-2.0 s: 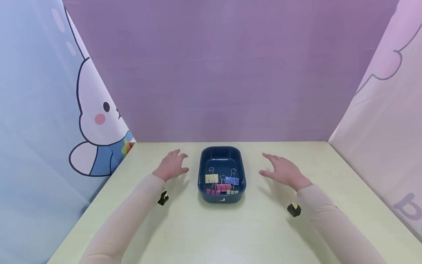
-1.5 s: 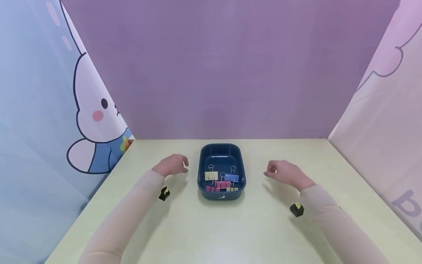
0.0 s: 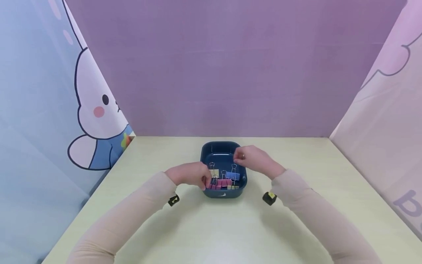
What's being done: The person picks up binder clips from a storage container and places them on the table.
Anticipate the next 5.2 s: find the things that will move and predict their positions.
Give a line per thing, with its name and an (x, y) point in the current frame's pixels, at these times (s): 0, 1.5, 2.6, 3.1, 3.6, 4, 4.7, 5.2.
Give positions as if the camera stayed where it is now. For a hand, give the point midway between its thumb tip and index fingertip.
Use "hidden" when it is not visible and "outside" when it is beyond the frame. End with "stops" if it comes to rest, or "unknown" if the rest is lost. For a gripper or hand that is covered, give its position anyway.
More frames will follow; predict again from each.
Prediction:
yellow binder clip: (233, 188) (235, 174) (251, 167) stops
right hand: (234, 162) (235, 166) (251, 160) (250, 161) (250, 160) (239, 146) (213, 167) (221, 172)

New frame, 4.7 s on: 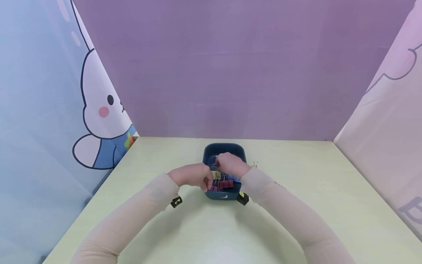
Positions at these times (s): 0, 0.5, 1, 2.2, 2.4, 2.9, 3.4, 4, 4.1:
pink binder clip: (226, 184) (227, 184) (227, 179) (272, 168) (269, 171) (267, 173) stops
right hand: (216, 169) (223, 174) (225, 169) (272, 160) (268, 163) (266, 166) (266, 163) (236, 142) (228, 146)

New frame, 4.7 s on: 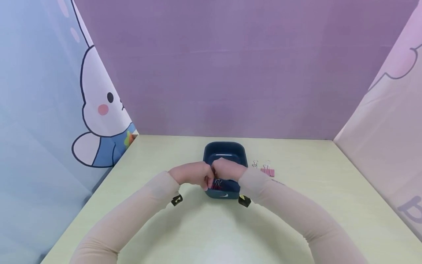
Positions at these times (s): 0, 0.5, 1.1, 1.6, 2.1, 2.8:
pink binder clip: (216, 187) (224, 182) (270, 146) (288, 165) (283, 172) (282, 173)
right hand: (212, 177) (220, 172) (267, 136) (285, 156) (281, 162) (278, 163)

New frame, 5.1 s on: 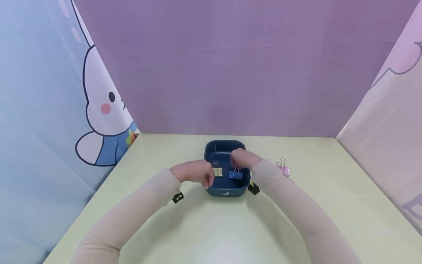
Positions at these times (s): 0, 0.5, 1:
blue binder clip: (235, 175) (240, 159) (284, 151)
right hand: (233, 167) (241, 153) (286, 144)

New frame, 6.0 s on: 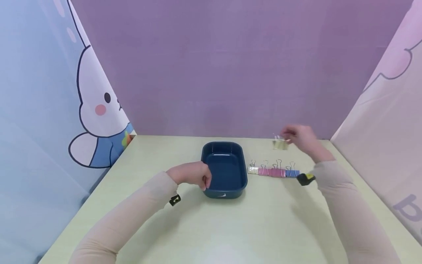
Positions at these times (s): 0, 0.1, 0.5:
yellow binder clip: hidden (293, 147) (310, 162)

